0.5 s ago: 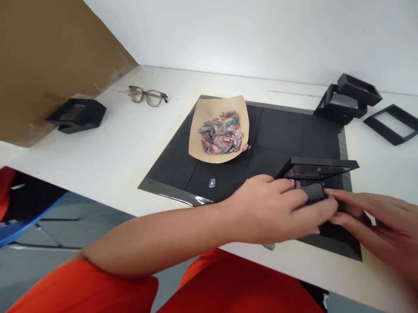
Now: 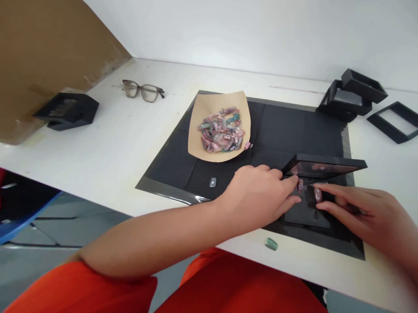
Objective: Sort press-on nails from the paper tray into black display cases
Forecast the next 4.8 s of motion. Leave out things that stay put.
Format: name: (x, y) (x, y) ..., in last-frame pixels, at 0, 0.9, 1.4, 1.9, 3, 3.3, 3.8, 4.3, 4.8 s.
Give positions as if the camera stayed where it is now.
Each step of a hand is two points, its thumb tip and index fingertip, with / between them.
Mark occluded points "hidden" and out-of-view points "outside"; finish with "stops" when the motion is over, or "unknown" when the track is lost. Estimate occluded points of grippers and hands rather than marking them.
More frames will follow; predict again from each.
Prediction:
pink press-on nail with rhinestones: (318, 195) (316, 193) (313, 196) hidden (308, 193) stops
left hand: (295, 197)/(289, 181) (304, 209)/(292, 192) (292, 198)/(290, 187) (326, 216)/(311, 200) (220, 139)/(227, 111) (228, 147)/(236, 132) (226, 137)/(238, 127) (213, 125)/(222, 125) (217, 130)/(225, 132)
right hand: (322, 204)/(313, 193) (321, 209)/(311, 190) (321, 202)/(314, 197) (319, 197)/(315, 193) (326, 219)/(313, 206) (324, 213)/(311, 205) stops

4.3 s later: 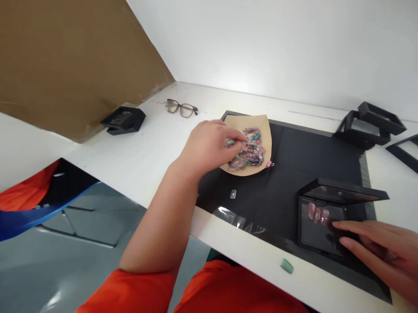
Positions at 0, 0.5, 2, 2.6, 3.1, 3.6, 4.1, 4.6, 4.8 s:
long glossy mauve press-on nail: hidden hidden hidden (242, 131) (296, 162) (367, 225) hidden hidden hidden
left hand: (239, 144)/(245, 143) (243, 148)/(248, 150) (229, 157)/(246, 138) (240, 137)/(255, 100) (290, 171)/(315, 146) (343, 221)/(407, 246) (357, 249)/(409, 278) (359, 252)/(396, 268) (358, 250)/(390, 266)
right hand: (343, 242)/(327, 230) (345, 241)/(328, 230) (348, 239)/(328, 230) (347, 239)/(328, 231) (344, 241)/(329, 223) (364, 253)/(344, 230) (365, 255)/(345, 250) (350, 252)/(365, 266) (348, 250)/(348, 261)

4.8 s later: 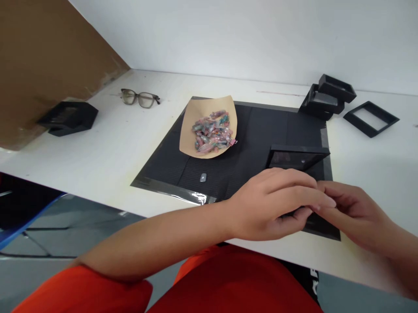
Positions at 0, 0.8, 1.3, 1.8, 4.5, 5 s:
left hand: (308, 203)/(327, 208) (311, 209)/(308, 206) (300, 200)/(304, 206) (303, 198)/(303, 201) (292, 196)/(292, 185) (214, 119)/(213, 120)
right hand: (301, 205)/(306, 217) (312, 196)/(304, 207) (308, 201)/(296, 189) (300, 203)/(294, 196) (304, 188)/(300, 184) (320, 189)/(303, 174)

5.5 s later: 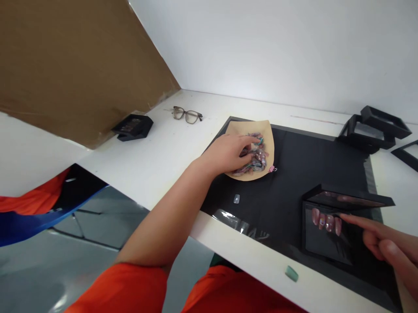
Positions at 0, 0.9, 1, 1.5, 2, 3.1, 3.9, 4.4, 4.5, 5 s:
wide pink press-on nail with a gem: hidden hidden hidden hidden (251, 131) (300, 164) (349, 246) (379, 295) (377, 292) (365, 264)
left hand: (251, 154)/(258, 141) (265, 148)/(254, 132) (264, 147)/(256, 133) (253, 149)/(251, 148) (251, 133)/(247, 140) (303, 172)/(286, 173) outside (360, 282)/(350, 284) (367, 281)/(354, 282) (364, 262)/(349, 266)
right hand: (368, 240)/(341, 221) (360, 238)/(337, 224) (360, 238)/(338, 224) (360, 240)/(338, 226) (358, 239)/(337, 226) (354, 238)/(343, 221) (413, 309)/(358, 273) (378, 302)/(343, 294) (370, 292)/(337, 283) (368, 267)/(342, 258)

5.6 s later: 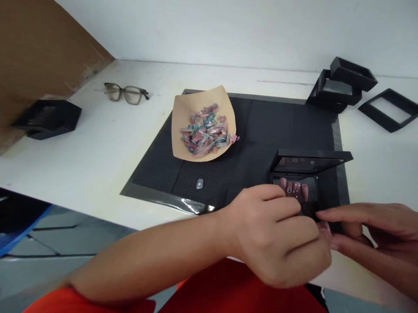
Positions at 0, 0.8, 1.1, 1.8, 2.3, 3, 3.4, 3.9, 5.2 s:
left hand: (319, 232)/(305, 240) (317, 219)/(322, 227) (315, 222)/(321, 230) (316, 219)/(315, 225) (316, 226)/(319, 234) (325, 230)/(313, 230) (318, 219)/(327, 235) (325, 226)/(328, 239) (314, 220)/(316, 229)
right hand: (323, 238)/(308, 227) (317, 201)/(318, 207) (313, 196)/(307, 194) (315, 203)/(301, 193) (315, 202)/(302, 193) (321, 204)/(306, 200) (316, 198)/(306, 194) (318, 206)/(308, 200) (316, 201)/(310, 199)

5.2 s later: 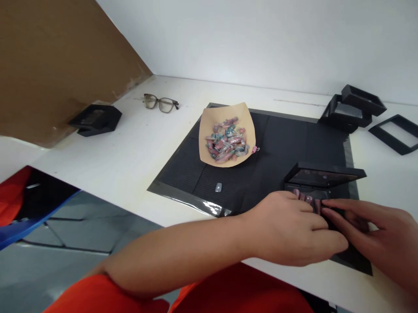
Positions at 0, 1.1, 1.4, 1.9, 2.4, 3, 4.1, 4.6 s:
left hand: (328, 228)/(329, 239) (332, 231)/(330, 237) (335, 233)/(330, 237) (334, 232)/(325, 234) (334, 232)/(325, 233) (332, 235)/(323, 236) (332, 240)/(324, 239) (266, 131)/(265, 133)

